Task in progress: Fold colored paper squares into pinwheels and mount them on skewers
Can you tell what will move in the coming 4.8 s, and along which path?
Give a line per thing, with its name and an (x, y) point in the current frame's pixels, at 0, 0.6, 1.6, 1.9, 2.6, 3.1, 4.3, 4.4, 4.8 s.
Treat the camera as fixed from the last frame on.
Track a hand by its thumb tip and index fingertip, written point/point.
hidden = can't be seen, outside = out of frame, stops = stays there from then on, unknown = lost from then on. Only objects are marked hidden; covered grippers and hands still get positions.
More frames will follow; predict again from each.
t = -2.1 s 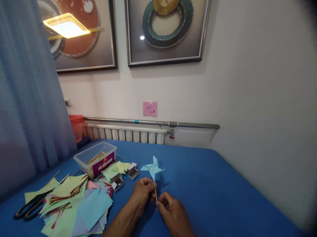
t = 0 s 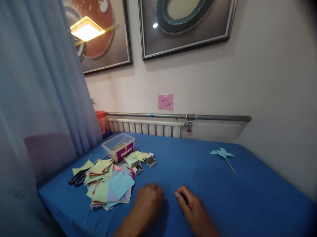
light blue slit paper square: (121, 184) (125, 182) (187, 184) (184, 183) (182, 182) (183, 183) (185, 181) (183, 183) (181, 184)
left hand: (158, 194)/(160, 200) (118, 192)/(121, 186) (176, 172)/(178, 177) (174, 171)/(171, 175) (177, 174)/(173, 176) (172, 174)/(174, 178) (179, 178)/(178, 180) (181, 180)/(177, 182) (180, 180)/(176, 183)
right hand: (175, 191)/(177, 201) (172, 192)/(175, 202) (189, 176)/(186, 177) (188, 173)/(184, 174) (181, 176)/(179, 180) (183, 176)/(179, 179) (183, 178)/(180, 177) (182, 180)/(179, 179) (180, 181)/(178, 182)

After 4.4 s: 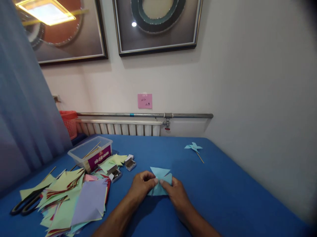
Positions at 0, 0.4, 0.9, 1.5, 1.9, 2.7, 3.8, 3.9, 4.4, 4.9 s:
light blue slit paper square: (160, 181) (159, 183) (158, 184) (157, 185) (157, 187) (157, 190) (156, 188) stops
right hand: (159, 178)/(157, 178) (158, 180)/(156, 180) (157, 181)/(154, 179) (157, 178)/(156, 177) (163, 172)/(158, 176) (160, 175)/(157, 181) (157, 177)/(157, 172) (157, 177)/(157, 171) (155, 181)/(156, 176) (157, 177)/(157, 175)

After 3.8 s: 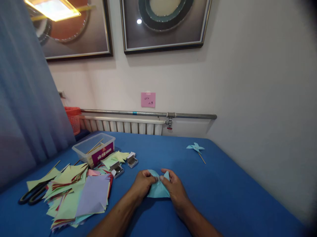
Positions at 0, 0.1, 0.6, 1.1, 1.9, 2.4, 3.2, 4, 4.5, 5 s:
light blue slit paper square: (158, 185) (159, 185) (158, 184) (159, 183) (157, 186) (159, 185) (159, 185) (156, 180) (152, 177) (157, 183)
left hand: (158, 180)/(158, 180) (158, 179)/(157, 179) (157, 180)/(156, 180) (160, 178)/(159, 178) (159, 180)/(158, 179) (162, 180)/(162, 178) (162, 178)/(158, 180) (158, 174)/(156, 174) (152, 170)/(151, 172) (159, 177)/(157, 178)
right hand: (159, 175)/(160, 170) (159, 175)/(159, 169) (158, 179)/(158, 174) (160, 174)/(160, 173) (159, 178)/(159, 178) (159, 176)/(161, 167) (158, 177)/(161, 168) (161, 175)/(162, 165) (162, 179)/(156, 176) (159, 178)/(159, 180)

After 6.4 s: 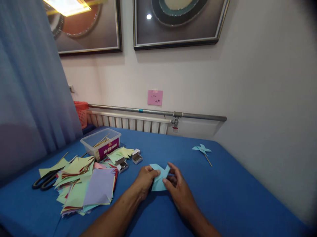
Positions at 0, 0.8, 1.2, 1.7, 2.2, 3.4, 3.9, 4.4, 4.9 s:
light blue slit paper square: (159, 177) (160, 171) (162, 172) (164, 173) (163, 172) (166, 177) stops
left hand: (163, 171)/(161, 172) (163, 168)/(161, 169) (167, 171)/(165, 171) (167, 171)/(165, 174) (167, 174)/(165, 173) (164, 173)/(161, 175) (124, 163)/(125, 165) (121, 162)/(122, 163) (122, 164)/(122, 166)
right hand: (165, 178)/(165, 163) (164, 176)/(161, 179) (165, 174)/(167, 181) (168, 175)/(170, 181) (166, 172)/(169, 172) (166, 174)/(166, 176) stops

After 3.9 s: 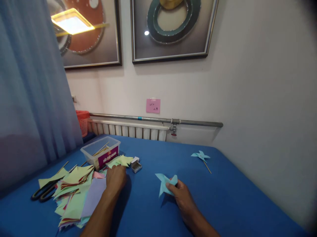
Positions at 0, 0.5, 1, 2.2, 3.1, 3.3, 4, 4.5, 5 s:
small metal thumbtack: hidden hidden hidden (156, 181) (162, 184) stops
left hand: (122, 171)/(124, 173) (119, 170)/(121, 171) (121, 172)/(121, 174) (156, 180)/(157, 180) (165, 180)/(162, 186) (164, 182)/(162, 186) (160, 183)/(160, 187) stops

